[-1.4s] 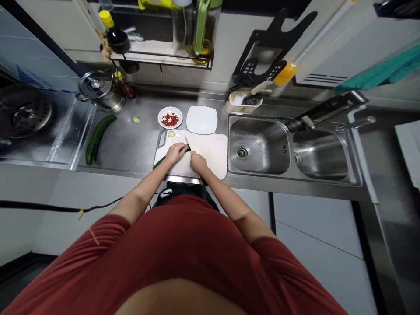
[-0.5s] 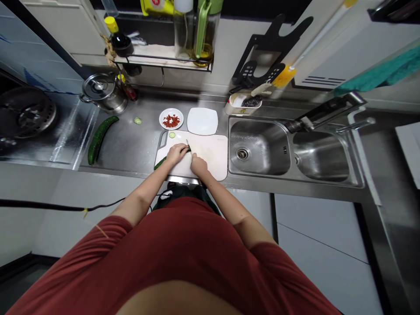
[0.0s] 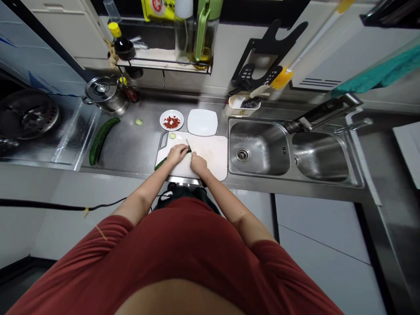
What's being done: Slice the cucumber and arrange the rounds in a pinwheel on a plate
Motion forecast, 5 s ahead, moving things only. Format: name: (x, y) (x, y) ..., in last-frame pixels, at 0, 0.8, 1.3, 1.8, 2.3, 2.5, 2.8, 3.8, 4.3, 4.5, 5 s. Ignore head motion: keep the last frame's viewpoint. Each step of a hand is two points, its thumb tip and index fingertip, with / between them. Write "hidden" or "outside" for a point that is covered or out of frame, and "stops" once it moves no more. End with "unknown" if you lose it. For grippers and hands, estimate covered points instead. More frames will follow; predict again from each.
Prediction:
kitchen knife with black handle: (190, 148) (189, 147) (192, 153) (189, 147) (191, 151) (193, 156) (197, 156) (206, 155) (202, 155) (205, 153) (208, 152)
thin cucumber sliver: hidden hidden hidden hidden hidden hidden hidden (195, 149) (189, 142) (163, 131) hidden
left hand: (188, 150)/(190, 149) (188, 150)/(189, 150) (188, 149)/(190, 149) (188, 150)/(190, 149) (187, 150)/(190, 149) (188, 150)/(190, 148) (188, 150)/(189, 147) (195, 151)/(193, 149) (188, 142)/(187, 142) (163, 131)/(162, 132) (140, 124)/(138, 124)
right hand: (195, 162)/(193, 157) (194, 159)/(192, 155) (197, 166)/(195, 162) (194, 160)/(193, 156) (197, 164)/(195, 160) (198, 168)/(197, 164) (202, 167)/(202, 163) (212, 162)/(206, 155) (212, 163)/(206, 155) (215, 163)/(209, 155) (216, 163)/(213, 157)

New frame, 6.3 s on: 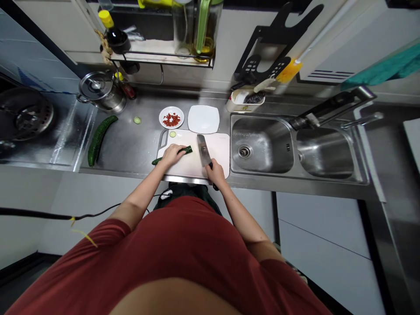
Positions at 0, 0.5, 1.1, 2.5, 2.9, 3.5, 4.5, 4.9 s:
kitchen knife with black handle: (205, 155) (201, 155) (197, 152) (197, 156) (193, 150) (195, 156) (194, 155) (192, 149)
right hand: (207, 165)/(208, 164) (205, 165)/(207, 165) (203, 164)/(203, 163) (203, 168)/(202, 166) (199, 161)/(198, 159) (203, 168)/(201, 166) (202, 166)/(199, 165) (199, 161)/(196, 160)

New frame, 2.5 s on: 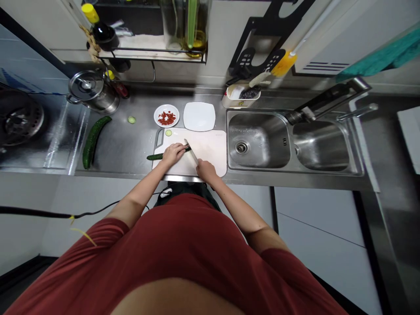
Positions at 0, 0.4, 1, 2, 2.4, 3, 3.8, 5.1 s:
kitchen knife with black handle: (193, 154) (189, 148) (192, 154) (191, 153) (188, 147) (191, 153) stops

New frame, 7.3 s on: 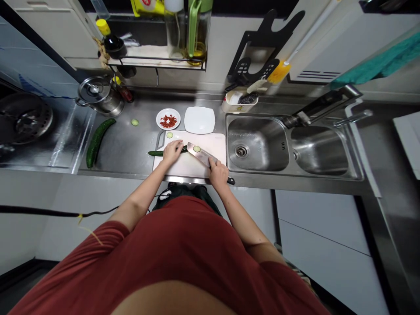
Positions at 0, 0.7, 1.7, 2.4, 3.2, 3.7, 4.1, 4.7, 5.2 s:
kitchen knife with black handle: (203, 157) (204, 158) (205, 154) (191, 150) (191, 152) (192, 155) (189, 149) (190, 151) (188, 148)
round cucumber slice: (197, 149) (185, 142) (172, 136) stops
right hand: (211, 167)/(210, 157) (212, 168)/(211, 159) (210, 165)/(210, 163) (196, 160)/(196, 160) (196, 164)/(196, 163) (198, 166)/(197, 165) (195, 161)/(194, 160) (195, 163)/(194, 162) (194, 160)/(193, 159)

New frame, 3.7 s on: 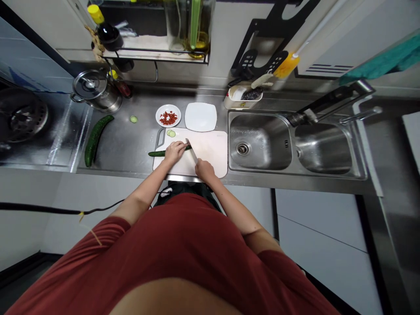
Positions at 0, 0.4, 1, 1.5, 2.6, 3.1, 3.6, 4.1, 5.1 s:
kitchen knife with black handle: (193, 153) (190, 148) (191, 150) (189, 146) (190, 147) (188, 144) (187, 144) (192, 153) (189, 148)
right hand: (198, 165)/(198, 164) (195, 160)/(194, 159) (196, 162)/(195, 160) (195, 159)/(193, 157) (195, 159)/(194, 158) (193, 156)/(192, 155) (192, 155)/(191, 155) (196, 164)/(195, 163) (194, 161)/(193, 160)

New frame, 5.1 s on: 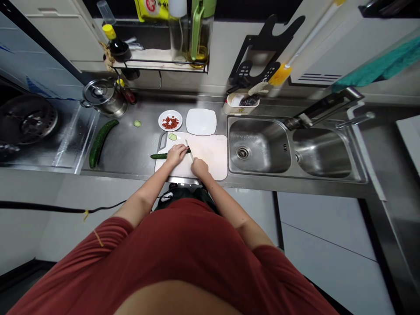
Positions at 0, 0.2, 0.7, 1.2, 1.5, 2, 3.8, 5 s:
kitchen knife with black handle: (190, 151) (192, 155) (188, 147) (191, 152) (192, 157) (200, 159) (207, 158) (193, 152)
thin cucumber slice: hidden hidden hidden hidden hidden (198, 155) (137, 123) (139, 123)
left hand: (187, 151)/(188, 150) (187, 150)/(188, 150) (186, 150)/(188, 149) (186, 151)/(189, 150) (187, 150)/(188, 149) (186, 150)/(187, 147) (137, 126)/(136, 123) (186, 151)/(188, 149)
right hand: (195, 164)/(194, 163) (196, 166)/(195, 166) (193, 159)/(192, 157) (195, 165)/(194, 164) (198, 169)/(196, 169) (207, 170)/(207, 165) (212, 168)/(215, 160) (196, 161)/(197, 162)

